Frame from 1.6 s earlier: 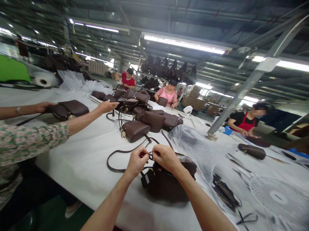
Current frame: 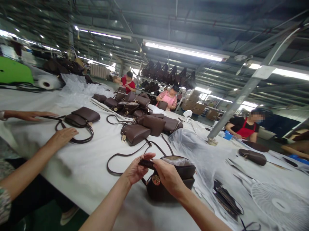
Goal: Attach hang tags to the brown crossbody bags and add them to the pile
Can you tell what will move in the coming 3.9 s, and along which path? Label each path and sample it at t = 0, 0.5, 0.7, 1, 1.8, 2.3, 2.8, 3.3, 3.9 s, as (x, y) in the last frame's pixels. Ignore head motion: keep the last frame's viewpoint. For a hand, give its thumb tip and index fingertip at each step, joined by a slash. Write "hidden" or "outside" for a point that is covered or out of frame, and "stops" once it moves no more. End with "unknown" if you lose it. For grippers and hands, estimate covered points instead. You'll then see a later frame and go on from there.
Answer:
brown crossbody bag: (171, 180) (171, 180) (171, 180) (171, 180) (170, 179) (176, 185) (171, 184) (172, 184) (179, 189)
black hang tag: (146, 164) (148, 152) (143, 155) (142, 156) (135, 201) stops
left hand: (145, 155)/(149, 154) (138, 153)/(142, 152) (140, 154)/(141, 152) (138, 153)/(141, 152) (113, 190)/(115, 187) (146, 166)/(149, 166) (137, 152)/(139, 152) (140, 155)/(142, 155) (153, 163)/(160, 155)
right hand: (156, 165)/(150, 165) (158, 157)/(150, 148) (153, 158)/(146, 150) (149, 160)/(145, 154) (161, 174)/(160, 162) (166, 174)/(163, 159) (182, 178)/(181, 167) (183, 180)/(182, 170) (192, 186)/(185, 174)

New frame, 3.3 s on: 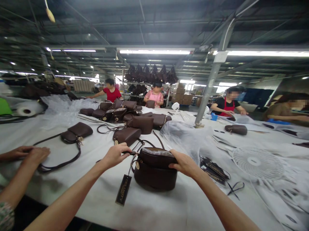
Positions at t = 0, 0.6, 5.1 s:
brown crossbody bag: (155, 169) (160, 171) (167, 166)
left hand: (129, 154)/(132, 154) (141, 158)/(146, 149) (140, 186)/(137, 189)
right hand: (171, 165)/(170, 158) (177, 168)/(171, 160) outside/(219, 217)

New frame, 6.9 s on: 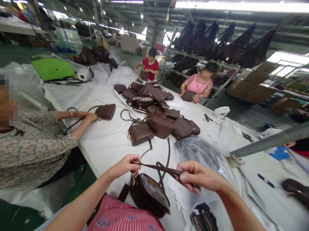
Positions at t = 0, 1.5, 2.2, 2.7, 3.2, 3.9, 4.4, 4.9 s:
brown crossbody bag: (150, 194) (156, 205) (157, 212) (155, 210) (155, 202) (160, 202) stops
black hang tag: (124, 192) (130, 211) hidden hidden (133, 196) hidden hidden hidden
left hand: (142, 167)/(140, 166) (148, 156)/(146, 160) (151, 153)/(147, 159) (152, 165)/(152, 164) (155, 164)/(152, 168) (154, 169)/(146, 171) (153, 169)/(145, 171) (155, 167)/(147, 169)
right hand: (178, 177)/(180, 182) (173, 174)/(177, 181) (145, 185)/(146, 171) (144, 177)/(143, 178) (167, 181)/(169, 188) (188, 210)/(184, 212) (183, 200)/(181, 198) (180, 197)/(180, 196)

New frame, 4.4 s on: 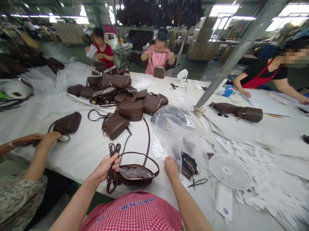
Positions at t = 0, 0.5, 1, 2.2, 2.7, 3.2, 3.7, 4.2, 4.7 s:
brown crossbody bag: (135, 176) (135, 175) (134, 174) (129, 177) (122, 182) (126, 180) (125, 180) (127, 179) (124, 180)
black hang tag: hidden hidden hidden (106, 183) (101, 190) hidden hidden hidden hidden
white paper strip: hidden hidden (169, 161) (151, 152) (139, 176) (125, 182) (127, 178) (130, 176) (125, 166)
left hand: (120, 153)/(115, 159) (122, 150)/(117, 156) (121, 147)/(118, 152) (119, 147)/(117, 151) (122, 149)/(120, 152) (127, 157)/(130, 156) (128, 165)/(126, 146) (129, 164)/(132, 155) (126, 159)/(128, 159)
right hand: (166, 162)/(165, 161) (164, 161)/(164, 160) (168, 156)/(169, 158) (150, 153)/(150, 154) (128, 166)/(133, 164) (123, 158)/(122, 156) (133, 153)/(133, 155) (132, 151)/(132, 157) (124, 167)/(125, 166)

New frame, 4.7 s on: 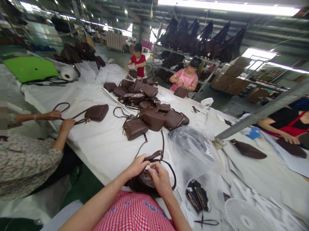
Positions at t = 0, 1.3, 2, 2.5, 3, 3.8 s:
white paper strip: (148, 169) (153, 165) (152, 167) (153, 167) (152, 169) (155, 153)
right hand: (149, 170)/(150, 169) (155, 162)/(153, 161) (151, 163)/(152, 167) (154, 163)/(155, 160) (154, 160)/(153, 162) (151, 160)/(154, 149)

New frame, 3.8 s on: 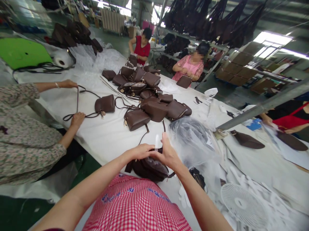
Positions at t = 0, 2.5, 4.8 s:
brown crossbody bag: (150, 168) (155, 168) (159, 165)
left hand: (155, 155)/(155, 156) (150, 174)/(148, 177) (164, 176)/(164, 175)
right hand: (153, 150)/(157, 139) (153, 167)/(152, 167) (168, 166)/(164, 163)

